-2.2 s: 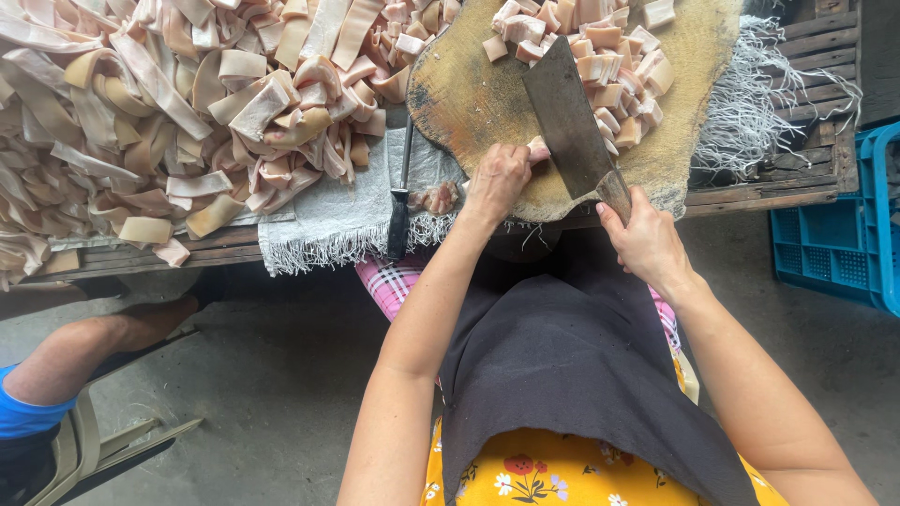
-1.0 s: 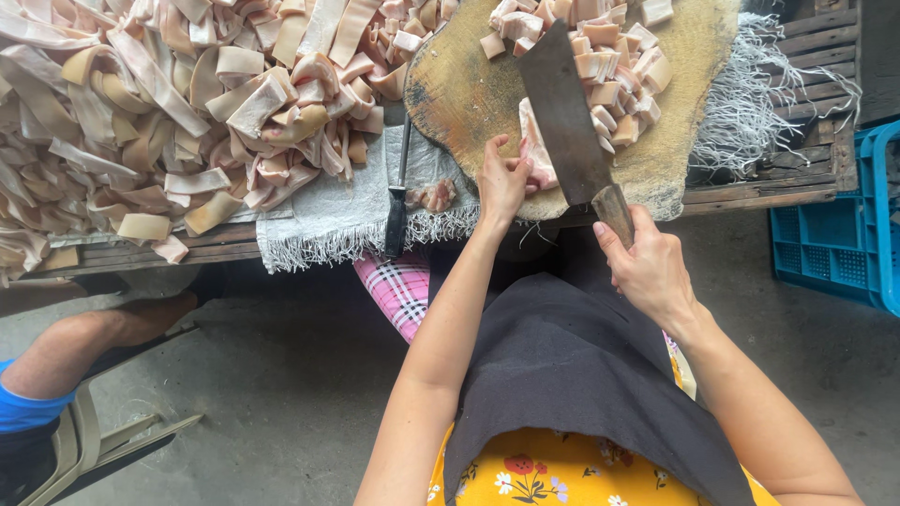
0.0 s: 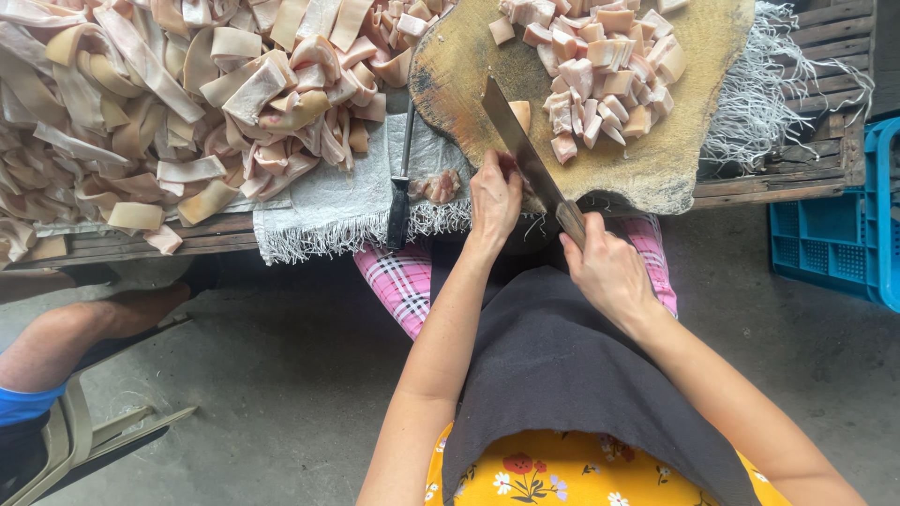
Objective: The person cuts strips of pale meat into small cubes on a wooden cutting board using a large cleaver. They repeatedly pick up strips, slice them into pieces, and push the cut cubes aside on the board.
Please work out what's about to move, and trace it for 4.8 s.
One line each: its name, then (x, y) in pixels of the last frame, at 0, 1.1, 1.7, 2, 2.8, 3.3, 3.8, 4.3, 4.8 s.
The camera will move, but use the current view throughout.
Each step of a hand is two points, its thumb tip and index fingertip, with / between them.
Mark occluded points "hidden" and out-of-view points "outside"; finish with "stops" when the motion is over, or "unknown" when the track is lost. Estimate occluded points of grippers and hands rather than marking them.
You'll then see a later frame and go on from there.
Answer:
large steel cleaver: (529, 157) (503, 67) (566, 119) (573, 109) (551, 109) (529, 119) (511, 137) (589, 62) (547, 87)
short pale meat strip: (519, 141) (522, 151) (522, 151) (522, 151) (498, 153) (491, 169) (489, 167) (510, 160) (512, 158)
small pink meat scrap: hidden (489, 182) (433, 181) hidden hidden hidden hidden hidden hidden
left hand: (511, 170)/(508, 160) (491, 180)/(485, 182) (422, 178)/(419, 165) (415, 123)/(431, 94) (477, 165)/(467, 160) (477, 175)/(470, 168) (480, 171)/(472, 166) (502, 164)/(494, 159) (502, 157)/(501, 150)
right hand: (565, 237)/(587, 224) (529, 138)/(552, 131) (595, 207)/(617, 192) (595, 202)/(617, 189) (587, 197)/(604, 177) (572, 195)/(590, 194) (553, 213)/(576, 205) (608, 173)/(632, 160) (589, 191)/(610, 175)

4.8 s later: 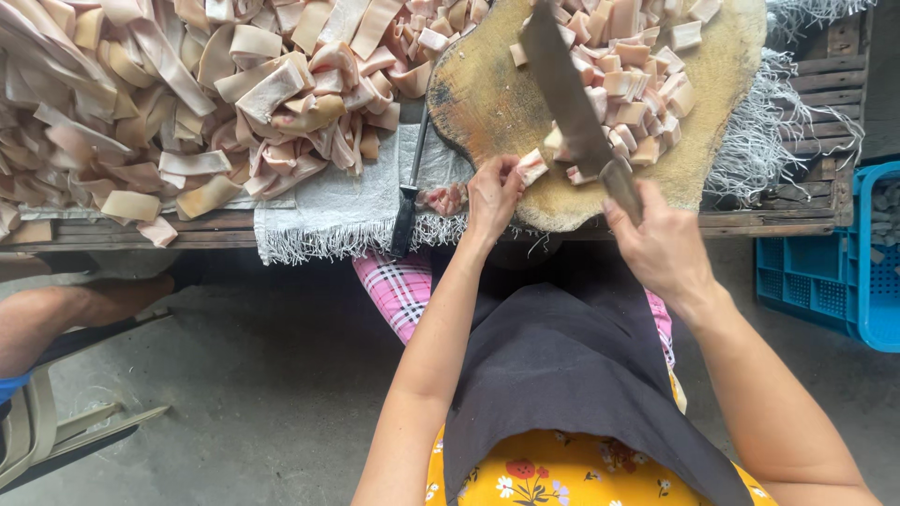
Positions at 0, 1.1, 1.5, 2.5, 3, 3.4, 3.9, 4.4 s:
large steel cleaver: (572, 101) (533, 169) (590, 124) (590, 114) (594, 112) (633, 96) (577, 108) (508, 123)
long pale meat strip: hidden (310, 108) (313, 104) (365, 122) (414, 53) (454, 117) (482, 161) (495, 165)
left hand: (517, 167)/(515, 160) (371, 135)/(355, 114) (352, 71)/(337, 41) (339, 74)/(339, 69) (307, 3)/outside unknown
right hand: (608, 205)/(628, 191) (583, 250)/(597, 231) (618, 212)/(650, 197) (610, 200)/(635, 205) (613, 198)/(635, 200) (653, 196)/(656, 201) (612, 219)/(629, 210) (541, 207)/(564, 195)

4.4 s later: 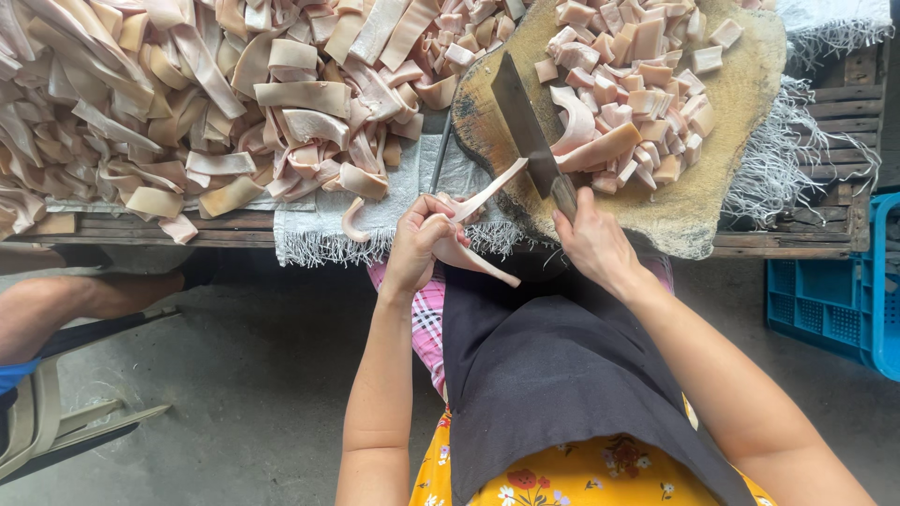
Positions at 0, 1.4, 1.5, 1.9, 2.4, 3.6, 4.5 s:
large steel cleaver: (529, 132) (670, 128) (652, 124) (532, 169) (501, 122) (571, 92) (585, 78)
long pale meat strip: (517, 169) (572, 135) (555, 132) (542, 126) (546, 109) (512, 167) (511, 166)
short tan meat strip piece: hidden (573, 190) (543, 210) (520, 217) (485, 223) (418, 167) (418, 167)
left hand: (449, 224)/(447, 213) (535, 183)/(550, 170) (516, 190)/(531, 181) (498, 204)/(511, 199) (462, 204)/(474, 202) (474, 183)/(468, 176) (476, 181)/(472, 178)
right hand: (557, 212)/(579, 203) (671, 228)/(687, 220) (662, 231)/(677, 221) (570, 242)/(587, 225) (539, 193)/(560, 184) (609, 203)/(627, 185) (601, 190)/(626, 175)

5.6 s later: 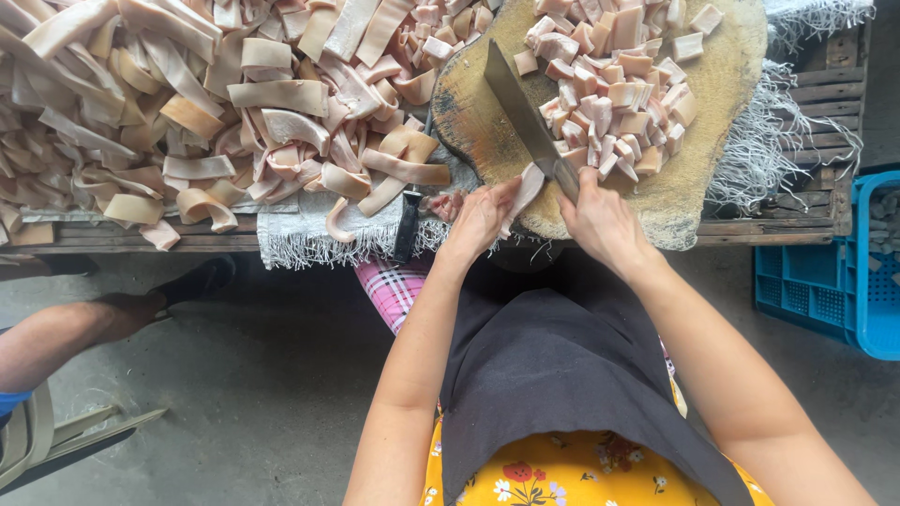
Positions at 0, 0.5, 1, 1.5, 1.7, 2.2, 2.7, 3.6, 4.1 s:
large steel cleaver: (527, 119) (591, 136) (590, 88) (616, 78) (562, 155) (549, 153) (562, 97) (771, 93) outside
long pale meat strip: (522, 194) (539, 177) (539, 176) (536, 174) (531, 183) (534, 176) (532, 179) hidden hidden
pile of pale meat cubes: (612, 84) (612, 84) (612, 84) (612, 84) (612, 84) (612, 84) (612, 84) (644, 46) outside
left hand: (509, 203)/(519, 177) (518, 181)/(523, 161) (507, 182)/(499, 176) (510, 179)/(502, 176) (511, 178)/(503, 175) (517, 173)/(511, 170) (504, 169)/(503, 160) (618, 186)/(572, 130) (607, 48)/outside
right hand: (563, 198)/(588, 174) (626, 216)/(649, 200) (612, 202)/(639, 180) (618, 204)/(644, 188) (597, 223)/(621, 207) (585, 228)/(607, 212) (593, 221)/(618, 201) (718, 198)/(743, 199) (651, 103)/(678, 102)

